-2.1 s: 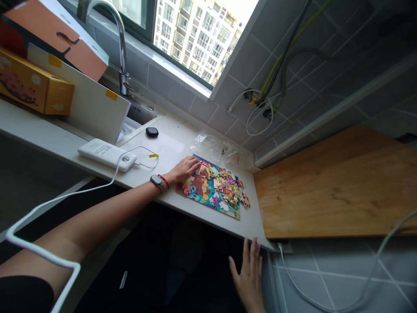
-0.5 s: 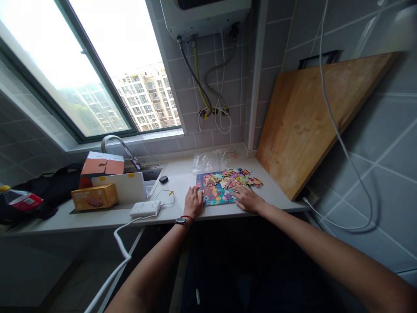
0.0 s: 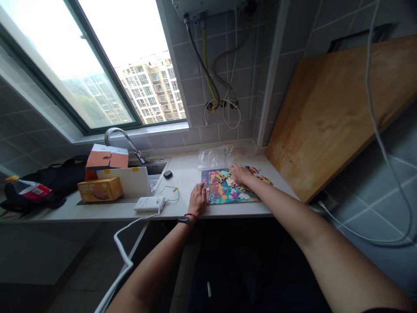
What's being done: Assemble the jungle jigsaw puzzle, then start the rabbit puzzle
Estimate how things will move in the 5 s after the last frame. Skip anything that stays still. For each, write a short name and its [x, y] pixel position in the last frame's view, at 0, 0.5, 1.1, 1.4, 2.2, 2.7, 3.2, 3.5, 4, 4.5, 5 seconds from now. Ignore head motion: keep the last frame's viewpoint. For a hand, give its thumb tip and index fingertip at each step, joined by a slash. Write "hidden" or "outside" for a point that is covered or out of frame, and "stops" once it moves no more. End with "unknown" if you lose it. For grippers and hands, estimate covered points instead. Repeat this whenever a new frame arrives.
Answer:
pink jigsaw piece: hidden [231, 169] [236, 166] [216, 201] [208, 199] [208, 200] [209, 200] [209, 200] [209, 200] [212, 199] [222, 193]
left hand: [203, 188]/[205, 183] [190, 185]/[199, 185] [189, 185]/[199, 187] [189, 186]/[201, 189] [204, 188]/[208, 196] [205, 190]/[210, 195] [205, 191]/[211, 195] [205, 192]/[210, 196] [205, 191]/[210, 196] [205, 190]/[211, 194] [202, 189]/[207, 193]
right hand: [233, 176]/[228, 171] [234, 172]/[229, 170] [235, 174]/[232, 167] [216, 206]/[215, 196] [212, 205]/[211, 202] [212, 207]/[210, 202] [213, 206]/[211, 203] [212, 206]/[211, 202] [213, 206]/[210, 200] [215, 200]/[210, 192] [219, 194]/[220, 194]

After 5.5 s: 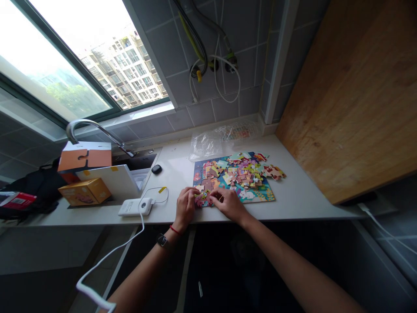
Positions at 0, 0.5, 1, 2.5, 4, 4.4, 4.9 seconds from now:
pink jigsaw piece: [209, 199] [204, 200] [203, 200] stops
left hand: [192, 190]/[200, 195] [192, 190]/[200, 196] [192, 190]/[197, 190] [191, 190]/[198, 194] [183, 190]/[194, 194] [183, 190]/[195, 194] [189, 191]/[198, 195]
right hand: [211, 197]/[209, 198] [210, 198]/[206, 196] [206, 208]/[203, 202] [208, 205]/[202, 202] stops

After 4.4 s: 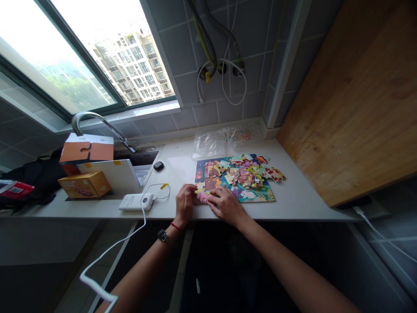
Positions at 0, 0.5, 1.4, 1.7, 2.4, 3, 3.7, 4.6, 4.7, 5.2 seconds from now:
pink jigsaw piece: [203, 197] [202, 198] [205, 197] [205, 196] [209, 196] [213, 200] stops
jigsaw piece with red and white stripe: hidden hidden hidden hidden hidden hidden hidden [256, 180] [256, 185] [232, 199]
left hand: [187, 187]/[197, 192] [192, 188]/[200, 193] [198, 189]/[203, 190] [197, 190]/[203, 190] [201, 189]/[205, 189] [202, 190]/[205, 186] [204, 191]/[207, 185] [211, 202]/[208, 184] [212, 204]/[210, 186] [213, 201]/[212, 186]
right hand: [209, 203]/[206, 200] [209, 203]/[205, 198] [209, 201]/[206, 199] [209, 200]/[206, 196] [210, 199]/[209, 192] [214, 202]/[211, 200] [240, 188]/[238, 180] [244, 181]/[248, 172] [244, 187]/[248, 179] [225, 203]/[225, 199]

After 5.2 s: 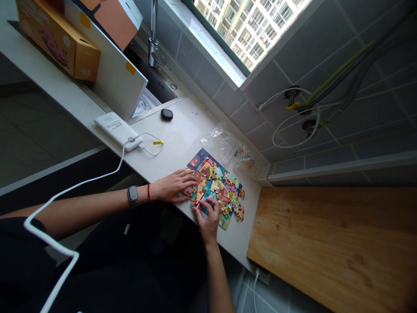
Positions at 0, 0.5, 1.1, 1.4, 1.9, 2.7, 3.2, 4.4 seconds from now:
jigsaw piece with red and white stripe: [201, 203] [202, 204] [224, 206] [225, 205] [224, 198] stops
left hand: [189, 196]/[199, 185] [189, 196]/[198, 187] [189, 195]/[197, 185] [190, 195]/[196, 185] [190, 193]/[193, 187] [190, 191]/[193, 187] [204, 176]/[215, 168] [204, 176]/[211, 171]
right hand: [197, 206]/[199, 202] [199, 205]/[202, 200] [219, 204]/[231, 197] [222, 205]/[230, 198] [238, 215]/[245, 214] [238, 215]/[244, 212] stops

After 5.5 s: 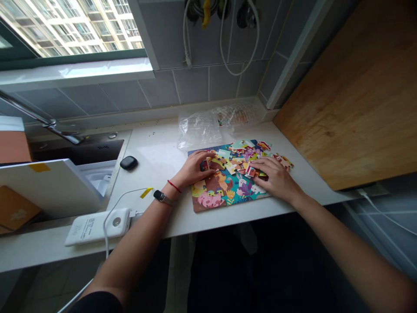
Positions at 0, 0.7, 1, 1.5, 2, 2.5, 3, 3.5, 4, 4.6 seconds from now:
jigsaw piece with red and white stripe: [253, 172] [253, 172] [254, 162] [209, 165] [213, 163] [217, 160] [217, 160] [216, 162] [215, 160] [211, 159]
left hand: [216, 171]/[217, 156] [215, 170]/[217, 158] [215, 171]/[216, 152] [215, 171]/[207, 141] [213, 171]/[211, 143] [217, 171]/[215, 148] [215, 171]/[214, 150] [209, 162]/[214, 153] [210, 162]/[214, 156] [206, 163]/[212, 150]
right hand: [252, 175]/[247, 164] [250, 177]/[247, 167] [249, 169]/[249, 156] [211, 154]/[211, 146] [210, 154]/[208, 151] [220, 147]/[218, 148] [223, 148]/[220, 146] [220, 172]/[213, 162] [218, 165]/[213, 158] [217, 160]/[210, 156]

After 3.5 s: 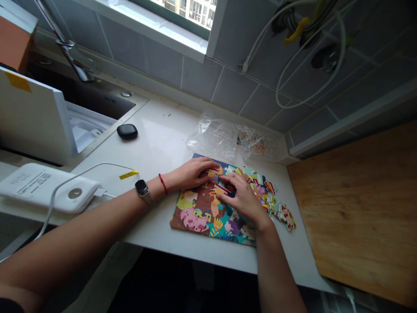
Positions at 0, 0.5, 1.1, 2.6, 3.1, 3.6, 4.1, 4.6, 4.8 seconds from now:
jigsaw piece with red and white stripe: [223, 185] [223, 181] [217, 176] [221, 177] stops
teal patterned jigsaw piece: hidden hidden hidden hidden hidden hidden [279, 212] [281, 206] [292, 201]
left hand: [212, 176]/[221, 170] [213, 177]/[220, 172] [209, 176]/[222, 166] [213, 177]/[215, 176] stops
right hand: [217, 192]/[216, 178] [220, 185]/[219, 175] [220, 178]/[215, 170] [296, 183]/[286, 177] [257, 216]/[263, 192] [258, 207]/[264, 188] [266, 215]/[271, 198] [273, 209]/[276, 197] [290, 202]/[295, 196]

